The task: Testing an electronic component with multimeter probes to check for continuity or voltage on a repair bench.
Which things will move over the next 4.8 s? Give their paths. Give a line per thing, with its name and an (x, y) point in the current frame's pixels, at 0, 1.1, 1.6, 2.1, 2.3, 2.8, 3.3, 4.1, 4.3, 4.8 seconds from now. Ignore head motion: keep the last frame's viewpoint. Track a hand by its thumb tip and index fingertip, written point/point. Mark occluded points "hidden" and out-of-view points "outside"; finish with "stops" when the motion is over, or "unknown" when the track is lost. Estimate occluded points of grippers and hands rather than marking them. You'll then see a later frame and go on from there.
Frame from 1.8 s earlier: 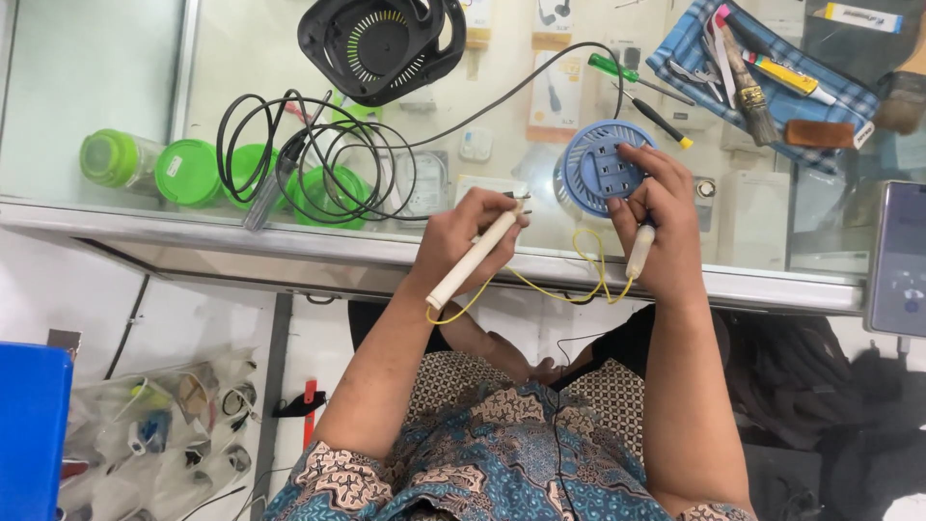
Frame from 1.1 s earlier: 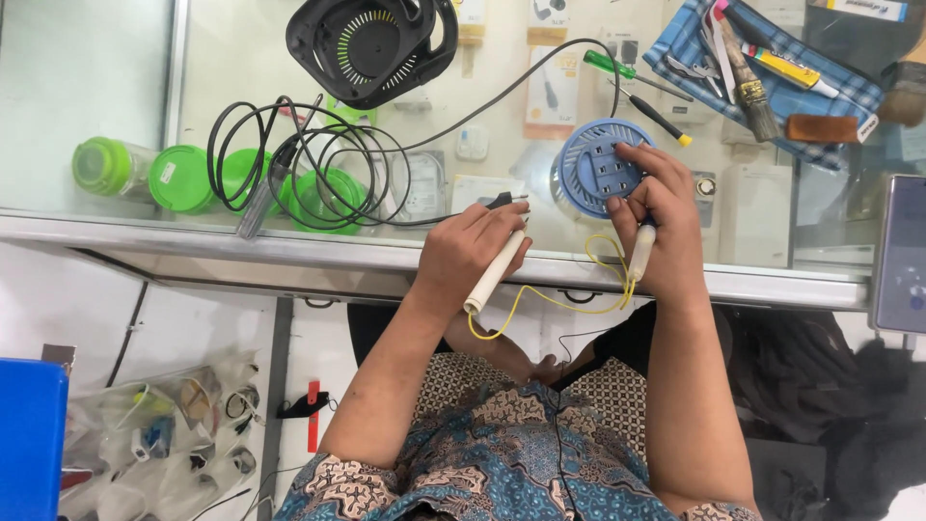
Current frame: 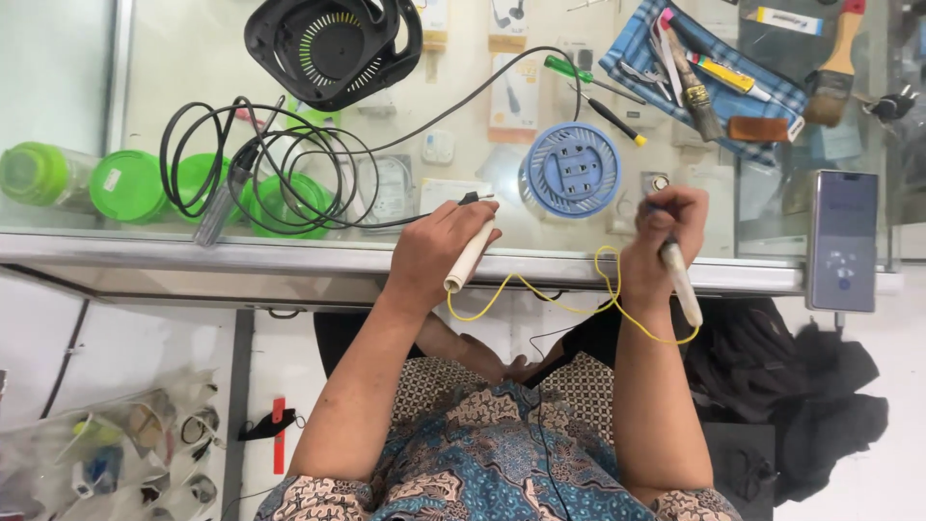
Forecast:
white tester probe with blue tip: (677, 275) (682, 189) (644, 195) (615, 199) (594, 172) (578, 176) (678, 147) (667, 166) (635, 169) (619, 179)
round blue extension socket: (572, 169) (572, 169) (572, 169) (569, 169) (569, 171) (566, 168) (568, 186) (572, 183) (559, 189) (543, 190)
right hand: (674, 202)/(660, 198) (648, 183)/(638, 169) (601, 204)/(608, 189) (566, 199)/(586, 187) (567, 184)/(585, 178) (557, 188)/(574, 180) (631, 161)/(623, 157) (620, 163)/(619, 179) (591, 172)/(596, 184) (575, 178)/(584, 189)

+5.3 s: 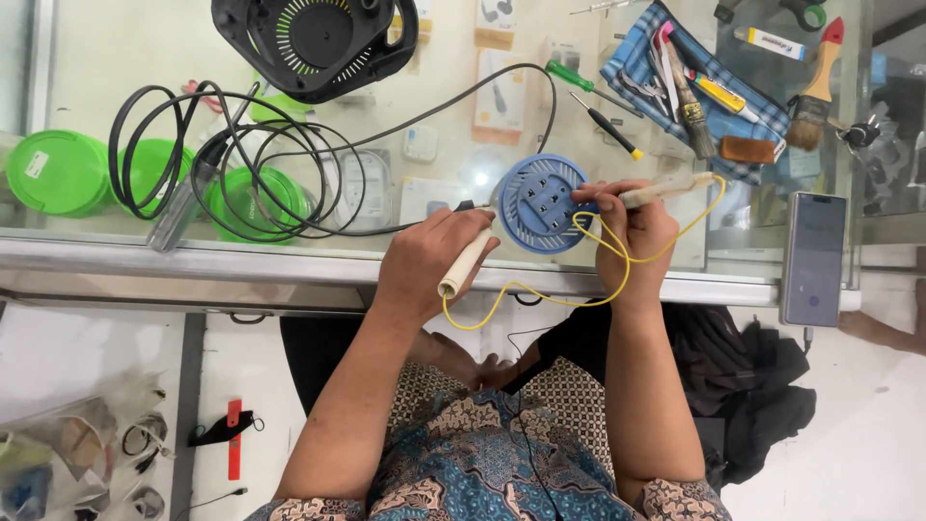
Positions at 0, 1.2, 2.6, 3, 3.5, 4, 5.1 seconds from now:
white tester probe with blue tip: (647, 194) (625, 185) (645, 210) (619, 178) (576, 186) (562, 184) (577, 170)
right hand: (603, 191)/(599, 204) (578, 188)/(581, 200) (613, 213)/(599, 200) (568, 177)/(568, 182) (539, 188)/(551, 181) (540, 191)/(550, 181) (547, 186)/(557, 172)

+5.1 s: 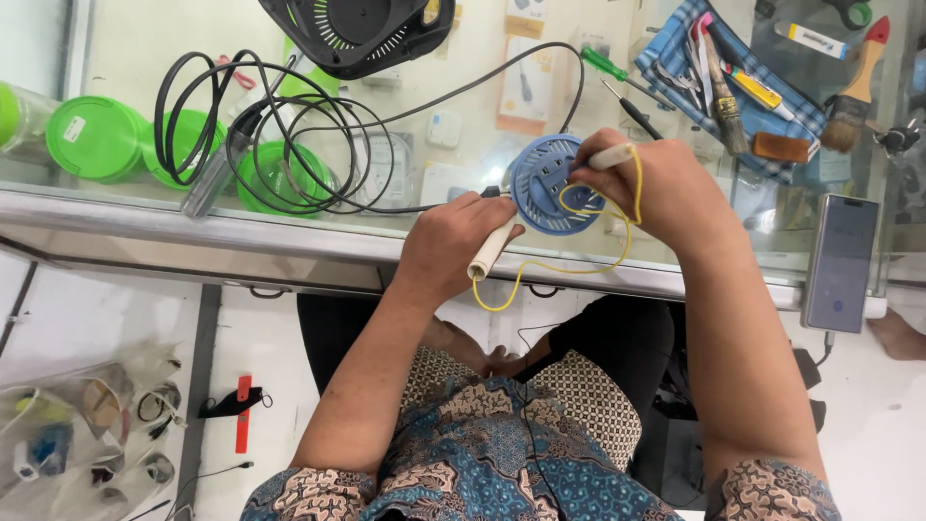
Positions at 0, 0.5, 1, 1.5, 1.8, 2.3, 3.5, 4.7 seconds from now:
white tester probe with blue tip: (606, 158) (613, 134) (598, 147) (587, 152) (588, 151) (629, 171) (602, 207) (606, 205)
right hand: (575, 173)/(585, 159) (566, 154)/(575, 153) (560, 167)/(570, 155) (556, 168)/(565, 157) (557, 166)/(567, 157) (577, 188)/(584, 171) (568, 218)/(578, 206) (571, 222)/(573, 201)

